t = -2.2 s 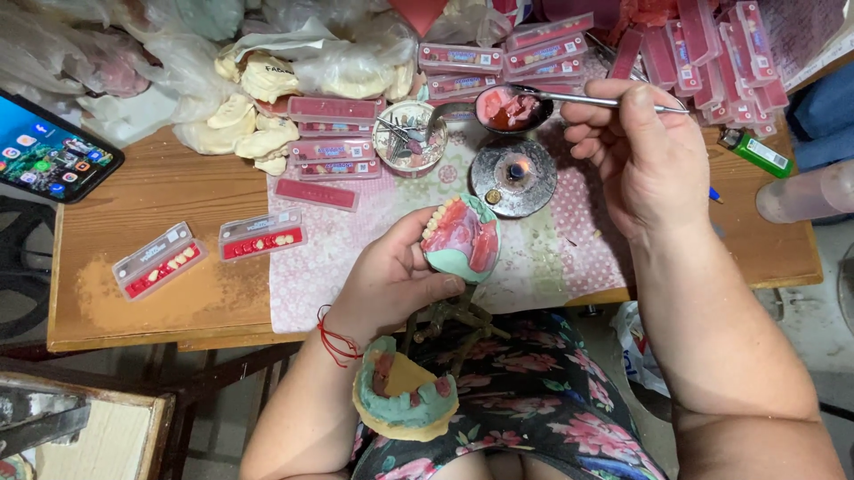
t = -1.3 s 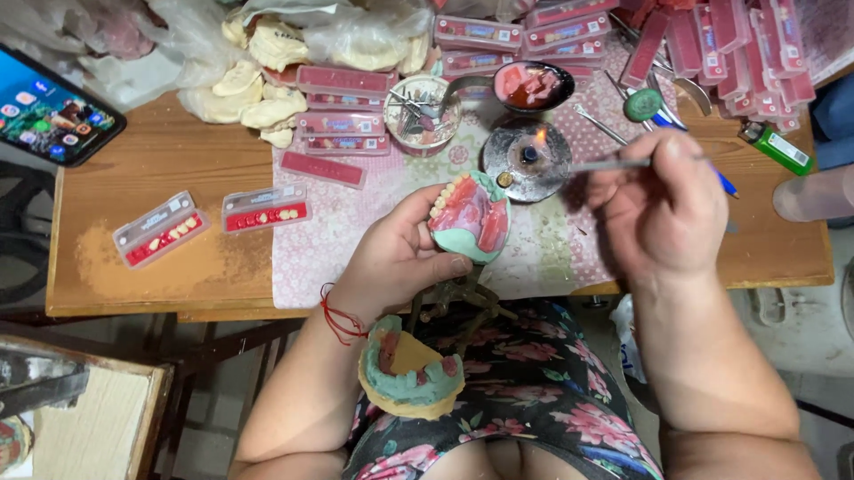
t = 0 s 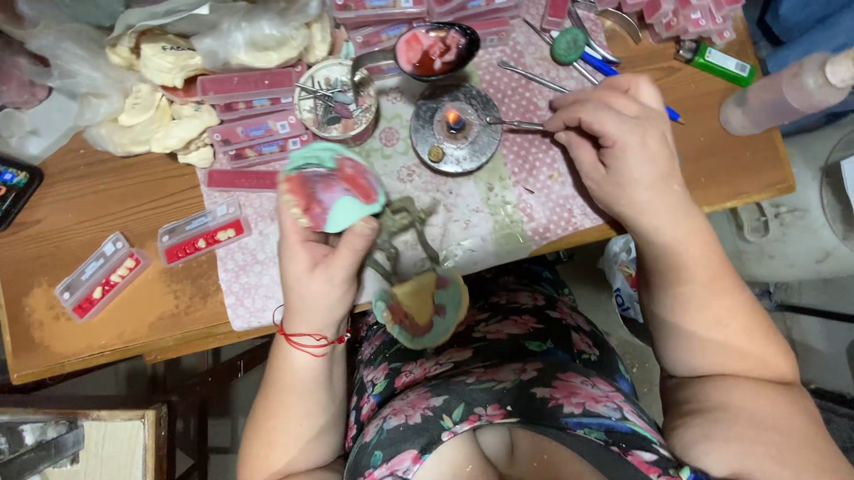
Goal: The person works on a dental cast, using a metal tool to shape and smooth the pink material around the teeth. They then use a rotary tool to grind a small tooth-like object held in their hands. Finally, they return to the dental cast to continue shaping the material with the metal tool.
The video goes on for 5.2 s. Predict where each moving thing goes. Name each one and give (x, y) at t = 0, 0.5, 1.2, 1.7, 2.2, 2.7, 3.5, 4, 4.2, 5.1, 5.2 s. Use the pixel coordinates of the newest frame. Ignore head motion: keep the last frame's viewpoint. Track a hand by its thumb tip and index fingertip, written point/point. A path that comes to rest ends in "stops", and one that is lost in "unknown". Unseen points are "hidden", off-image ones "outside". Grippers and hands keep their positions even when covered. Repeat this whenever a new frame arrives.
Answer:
hinged articulator with green dental casts: (380, 240) (358, 218) (314, 262) (305, 264) (302, 260) (300, 254) (293, 248) (370, 240) (393, 245) (413, 283) (411, 281)
left hand: (371, 218)/(312, 163) (341, 203)/(273, 162) (358, 257)/(293, 207) (355, 263)/(299, 210) (353, 256)/(289, 204) (350, 248)/(288, 201) (346, 236)/(321, 200) (349, 226)/(332, 177) (385, 223)/(342, 161) (407, 270)/(384, 224) (405, 269)/(381, 223)
right hand: (557, 127)/(554, 127) (561, 181)/(559, 179) (331, 267)/(332, 250) (307, 273)/(294, 253) (299, 269)/(286, 229) (295, 250)/(286, 230) (289, 252)/(276, 215) (483, 353)/(433, 201) (452, 341)/(456, 186) (419, 367)/(448, 258) (418, 365)/(446, 258)

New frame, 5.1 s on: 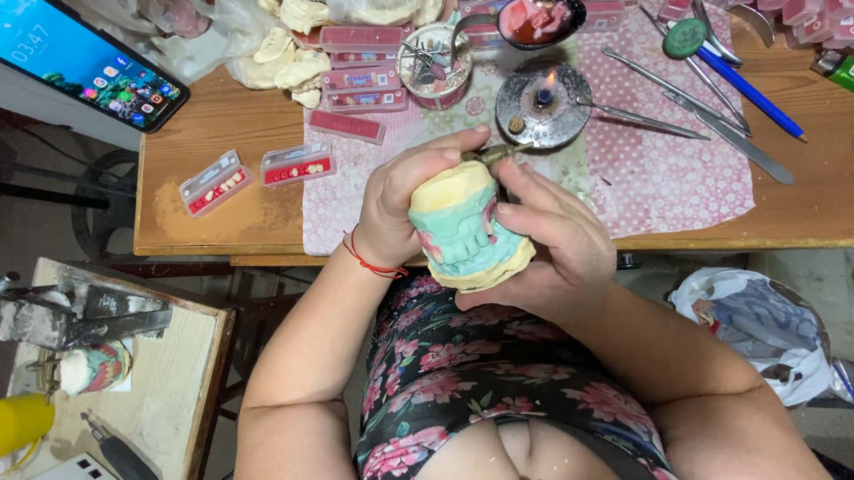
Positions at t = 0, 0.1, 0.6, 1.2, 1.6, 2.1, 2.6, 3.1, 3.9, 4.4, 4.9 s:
hinged articulator with green dental casts: (467, 224) (466, 222) (454, 220) (451, 220) (454, 221) (455, 218) (455, 217) (452, 218) (447, 220) (448, 211) (467, 218)
left hand: (465, 211)/(453, 161) (463, 209)/(451, 159) (448, 213)/(426, 158) (446, 222)/(435, 162) (432, 238)/(442, 161) (441, 243)/(443, 163) (440, 232)/(444, 167) (431, 236)/(441, 163) (426, 231)/(434, 165) (416, 212)/(419, 147) (461, 210)/(461, 150)
right hand: (456, 307)/(506, 207) (455, 304)/(504, 206) (477, 303)/(495, 220) (475, 239)/(493, 224) (483, 228)/(492, 217) (478, 234)/(493, 227) (485, 230)/(494, 227) (474, 228)/(492, 204) (473, 220)/(479, 221) (490, 299)/(497, 172) (469, 301)/(492, 156)

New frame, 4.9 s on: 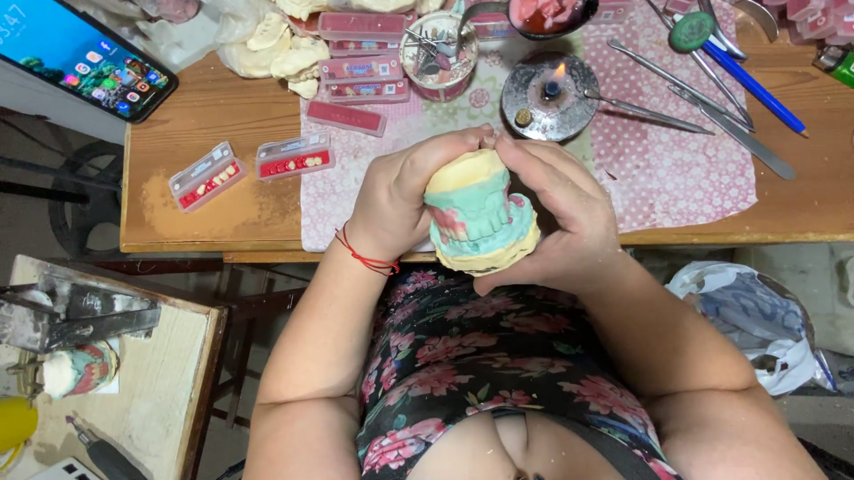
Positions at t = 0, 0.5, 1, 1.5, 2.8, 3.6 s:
hinged articulator with green dental casts: (478, 211) (459, 214) (443, 219) (446, 221) (399, 112) (395, 118)
translucent plastic bottle: hidden hidden hidden hidden outside (527, 229)
left hand: (472, 202)/(472, 140) (476, 188)/(461, 124) (460, 168)/(450, 123) (445, 163)/(445, 122) (412, 102)/(393, 65) (388, 90)/(359, 26)
right hand: (479, 295)/(505, 146) (431, 294)/(489, 159) (411, 291)/(473, 169) (425, 294)/(473, 165) outside (498, 266)/(544, 195)

